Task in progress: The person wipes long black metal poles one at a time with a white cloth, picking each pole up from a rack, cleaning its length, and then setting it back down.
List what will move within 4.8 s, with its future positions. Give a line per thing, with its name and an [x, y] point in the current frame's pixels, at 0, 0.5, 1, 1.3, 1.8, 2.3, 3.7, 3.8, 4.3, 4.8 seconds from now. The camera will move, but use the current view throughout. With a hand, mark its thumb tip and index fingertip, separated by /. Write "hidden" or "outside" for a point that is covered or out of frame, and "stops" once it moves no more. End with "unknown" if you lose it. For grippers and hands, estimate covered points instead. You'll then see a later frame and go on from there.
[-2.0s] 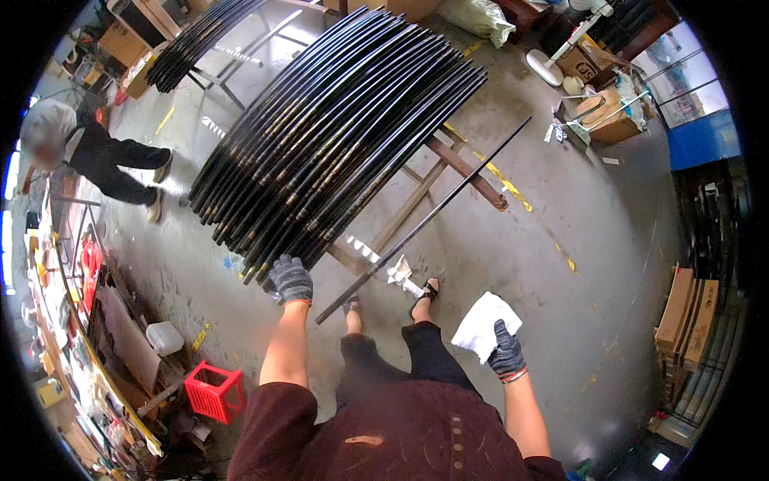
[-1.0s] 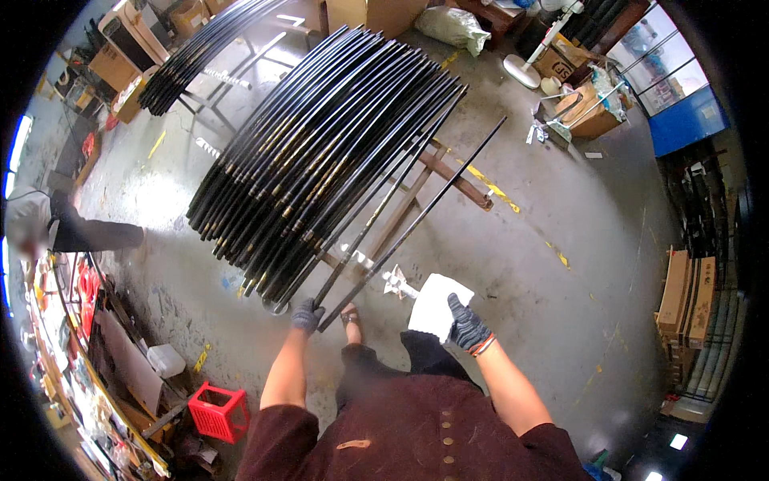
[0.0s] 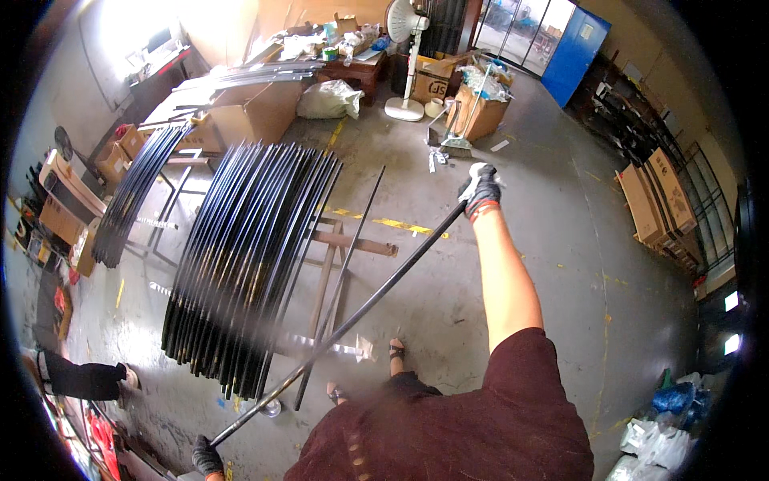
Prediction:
white cloth: [478, 180] [466, 182] [339, 297] [343, 310] [343, 342] [475, 348] [317, 349] [309, 336] [405, 191] [435, 153]
long black pole with gold markings: [342, 331] [383, 298] [384, 205] [355, 203] [288, 211] [306, 240] [327, 273] stops
long black pole with gold markings: hidden hidden hidden hidden hidden hidden [321, 232] [329, 255] [334, 315] [347, 322]
left hand: [206, 443]/[204, 440] [264, 427]/[260, 425] [350, 342]/[337, 321] [330, 371]/[332, 350] [316, 273]/[319, 266] [288, 332]/[286, 325] [299, 379]/[290, 373] [310, 378]/[302, 369] [239, 450]/[236, 446] [265, 462]/[260, 465]
right hand: [483, 160]/[477, 171] [478, 161]/[468, 173] [333, 293]/[338, 286] [330, 313]/[336, 309] [332, 354]/[335, 351] [467, 346]/[467, 342] [316, 331]/[309, 337] [296, 329]/[299, 330] [415, 169]/[404, 179] [440, 127]/[435, 139]

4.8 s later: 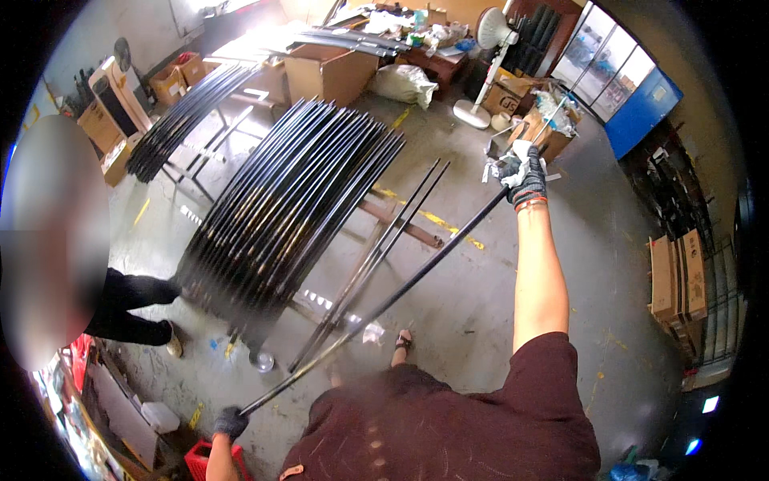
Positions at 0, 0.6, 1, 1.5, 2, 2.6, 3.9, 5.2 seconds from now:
white cloth: [517, 164] [374, 277] [387, 296] [443, 337] [509, 395] [497, 368] [575, 211] [391, 289]
long black pole with gold markings: [390, 298] [424, 179] [373, 165] [309, 135] [353, 253] [359, 257] stops
long black pole with gold markings: hidden hidden hidden hidden hidden hidden [433, 291] [407, 186]
left hand: [248, 416]/[241, 418] [390, 329]/[381, 309] [381, 258]/[384, 251] [311, 186]/[312, 180] [313, 320]/[309, 316] [261, 337]/[252, 329] [243, 353]/[242, 350] [369, 258]/[371, 255]
right hand: [528, 142]/[520, 151] [367, 272]/[374, 270] [368, 293]/[371, 286] [430, 337]/[432, 334] [506, 386]/[509, 388] [493, 357]/[495, 362] [585, 191]/[574, 197] [376, 290]/[378, 286]

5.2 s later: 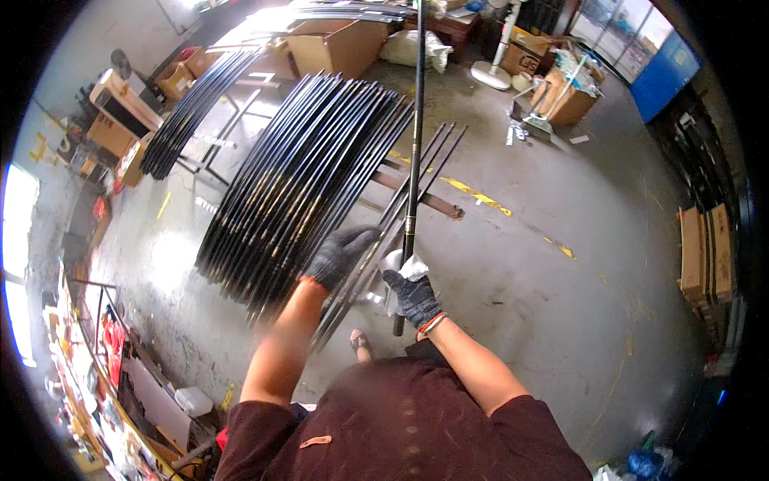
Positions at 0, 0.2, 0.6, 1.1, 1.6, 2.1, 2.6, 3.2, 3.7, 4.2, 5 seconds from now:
white cloth: [402, 269] [398, 281] [430, 316] [517, 353] [519, 347] [502, 340] [479, 324] [450, 225] [607, 161] [417, 233] [396, 279]
long black pole with gold markings: [416, 156] [380, 158] [305, 162] [354, 229] [366, 229] stops
long black pole with gold markings: hidden hidden hidden hidden hidden [332, 221] [324, 222] [425, 258] [428, 282] [489, 151] [354, 155]
left hand: [375, 238]/[380, 233] [392, 235]/[400, 233] [317, 181]/[322, 181] [325, 297]/[320, 292] [296, 312]/[286, 305] [287, 312]/[279, 305] [290, 315]/[282, 313] [308, 353]/[304, 349] [238, 366]/[236, 366] [396, 303]/[387, 292] [386, 245]/[392, 237]
right hand: [386, 271]/[389, 266] [377, 284]/[379, 270] [418, 330]/[416, 315] [514, 344]/[517, 346] [514, 336]/[515, 335] [498, 330]/[499, 334] [490, 315]/[481, 316] [462, 207]/[452, 219] [619, 148]/[605, 148] [416, 221]/[417, 223] [370, 291]/[375, 268]

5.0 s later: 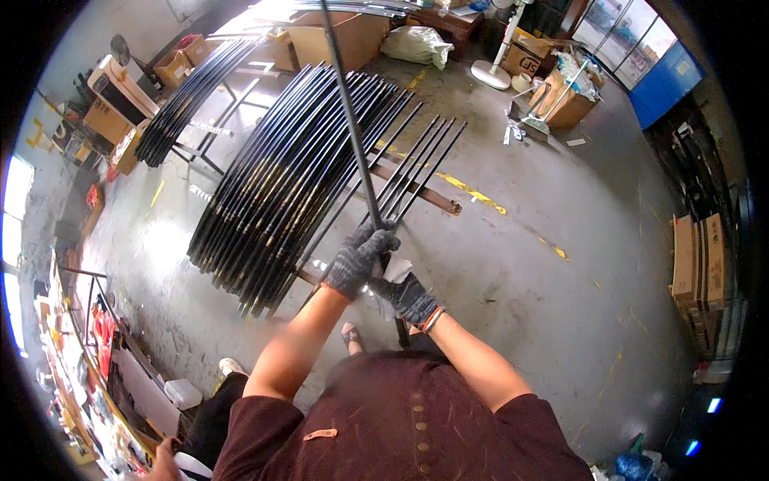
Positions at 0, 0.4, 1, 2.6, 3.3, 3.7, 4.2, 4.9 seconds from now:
white cloth: [394, 272] [464, 297] [468, 272] [347, 274] [575, 129] [512, 140] [391, 255] [453, 319]
long black pole with gold markings: [357, 144] [293, 142] [382, 221] hidden hidden hidden hidden hidden
long black pole with gold markings: [348, 198] [348, 198] [348, 198] [406, 185] [397, 266] [432, 234] [433, 137] [274, 140]
left hand: [386, 236]/[392, 229] [299, 187]/[299, 177] [359, 303]/[359, 289] [338, 317]/[332, 317] [212, 370]/[212, 368] [307, 356]/[302, 349] [385, 327]/[382, 312] [293, 162]/[294, 152]
right hand: [368, 283]/[373, 260] [462, 287]/[458, 286] [510, 258]/[471, 250] [339, 265]/[345, 267] [585, 118]/[573, 120] [526, 128]/[507, 136] [372, 262]/[382, 257] [443, 324]/[444, 322]

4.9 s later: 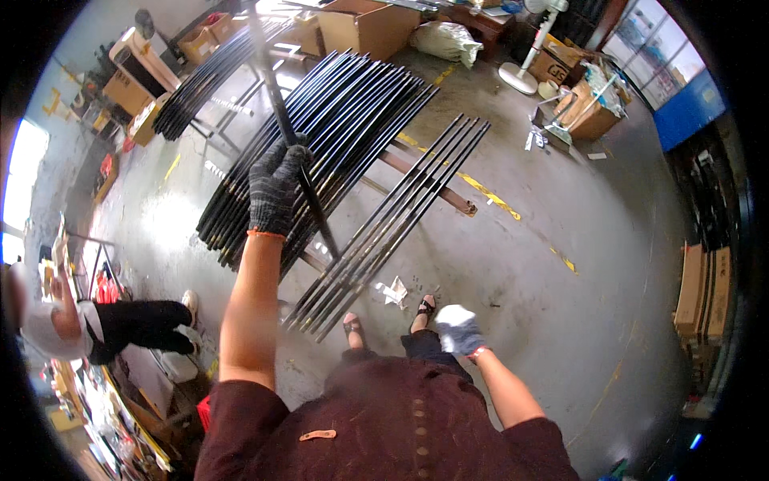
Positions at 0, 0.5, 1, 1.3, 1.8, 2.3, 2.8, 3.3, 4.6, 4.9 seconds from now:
white cloth: [454, 320] [510, 388] [516, 377] [519, 368] [515, 357] [508, 366] [501, 370] [505, 370] [487, 381] [478, 362]
long black pole with gold markings: [286, 126] [385, 219] [388, 224] hidden hidden hidden hidden hidden hidden hidden
long black pole with gold markings: hidden hidden hidden hidden hidden hidden hidden hidden [323, 171] [338, 183]
left hand: [301, 150]/[304, 140] [335, 286]/[334, 279] [335, 289]/[324, 276] [282, 325]/[278, 324] [299, 323]/[302, 322] [305, 320]/[304, 317] [301, 326]/[298, 320] [280, 310]/[272, 312] [267, 296]/[266, 292] [277, 301]/[277, 295]
right hand: [444, 325]/[446, 322] [499, 384]/[498, 390] [505, 379]/[508, 381] [505, 371]/[509, 369] [500, 362]/[504, 363] [492, 370]/[498, 372] [485, 374]/[491, 375] [487, 369]/[493, 373] [473, 384]/[477, 385] [467, 359]/[471, 357]

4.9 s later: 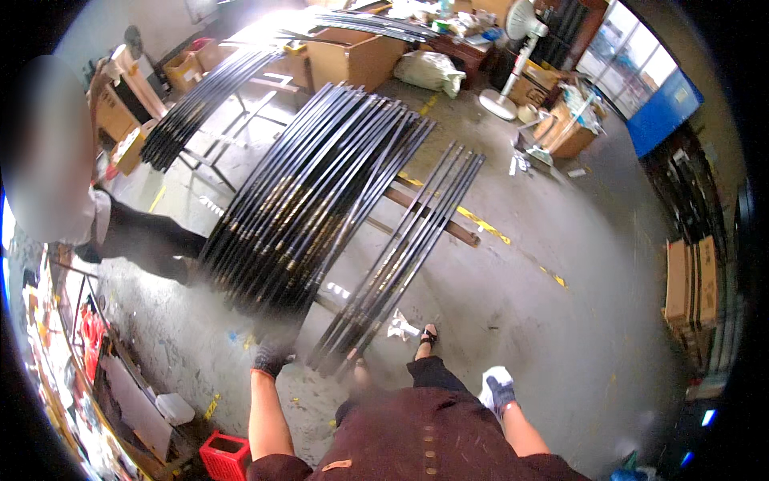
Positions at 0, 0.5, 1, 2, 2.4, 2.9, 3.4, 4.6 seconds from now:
white cloth: [494, 382] [408, 318] [525, 247] [557, 184] [526, 172] [462, 251] [402, 324] [518, 372]
long black pole with gold markings: [348, 220] [470, 247] [482, 280] [510, 252] [508, 219] [485, 172] [339, 167] [392, 258]
left hand: [291, 342]/[290, 335] [388, 371]/[377, 362] [353, 346]/[349, 350] [329, 393]/[319, 395] [422, 344]/[412, 349] [459, 293]/[452, 286] [392, 246]/[391, 234] [345, 324]/[333, 313]
right hand: [484, 381]/[486, 379] [419, 317]/[410, 316] [533, 234]/[527, 244] [557, 176]/[559, 186] [532, 164]/[525, 171] [453, 251]/[459, 249] [385, 332]/[389, 327] [510, 372]/[512, 368]

